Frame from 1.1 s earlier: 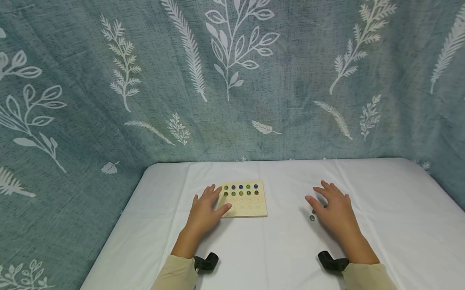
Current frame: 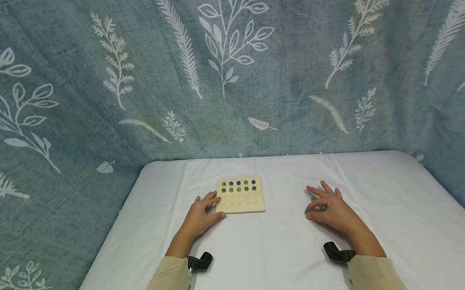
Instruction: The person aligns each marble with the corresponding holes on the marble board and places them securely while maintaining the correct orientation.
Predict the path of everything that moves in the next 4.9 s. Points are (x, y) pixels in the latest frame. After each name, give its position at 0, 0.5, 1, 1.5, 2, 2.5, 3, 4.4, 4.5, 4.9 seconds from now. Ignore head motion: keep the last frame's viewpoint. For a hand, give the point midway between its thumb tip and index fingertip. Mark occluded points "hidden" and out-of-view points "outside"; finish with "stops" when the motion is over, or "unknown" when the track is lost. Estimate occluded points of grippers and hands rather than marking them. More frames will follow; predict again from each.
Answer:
green glass marble: (307, 213) (305, 213) (295, 206) (265, 193) (255, 194) stops
right hand: (308, 212) (306, 212) (296, 203) (269, 191) (259, 192) (258, 193) (258, 192) (270, 184) (276, 181) (304, 183)

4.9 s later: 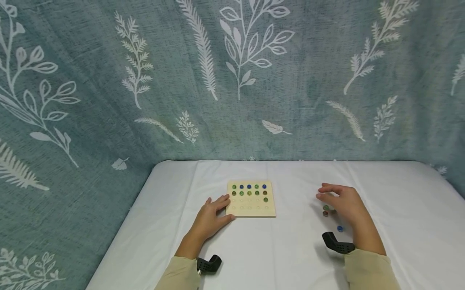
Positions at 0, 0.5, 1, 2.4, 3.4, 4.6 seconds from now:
red glass marble: (325, 213) (325, 213) (325, 213) (325, 213) (323, 211) (274, 203)
right hand: (318, 190) (330, 202) (325, 209) (325, 212) (324, 208) (277, 200)

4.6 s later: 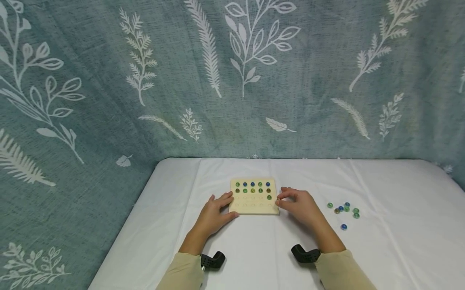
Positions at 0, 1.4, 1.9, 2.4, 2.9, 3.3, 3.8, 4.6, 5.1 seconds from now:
green glass marble: (330, 205) (330, 205) (330, 205) (330, 205) (330, 205) (330, 205) (330, 205) (326, 204) (321, 197)
right hand: (280, 198) (273, 203) (272, 203) (273, 202) (301, 189) (330, 195) (334, 202) (327, 203) (321, 196)

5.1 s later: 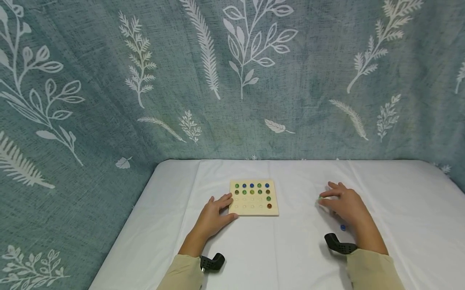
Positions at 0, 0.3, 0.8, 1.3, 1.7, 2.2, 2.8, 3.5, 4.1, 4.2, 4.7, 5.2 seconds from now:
green glass marble: (320, 198) (294, 190) (267, 193) (261, 197) stops
right hand: (320, 196) (296, 188) (270, 191) (264, 195) stops

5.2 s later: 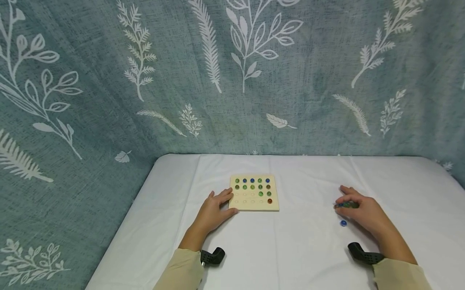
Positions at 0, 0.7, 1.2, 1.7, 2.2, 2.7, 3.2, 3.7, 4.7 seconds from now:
amber glass marble: (336, 207) (335, 206) (334, 204) (289, 185) (258, 187) (253, 191) stops
right hand: (334, 203) (333, 203) (332, 199) (290, 182) (262, 184) (257, 189) (255, 191) (256, 190) (294, 182)

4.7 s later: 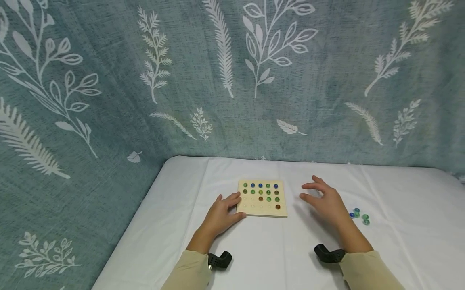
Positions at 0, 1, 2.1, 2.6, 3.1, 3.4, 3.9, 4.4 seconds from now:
blue-green glass marble: (357, 210) hidden hidden hidden (356, 210) (357, 209) (338, 196) (276, 195)
right hand: (303, 188) (359, 205) (355, 208) (354, 210) (356, 204) (358, 203) (338, 193) (280, 193)

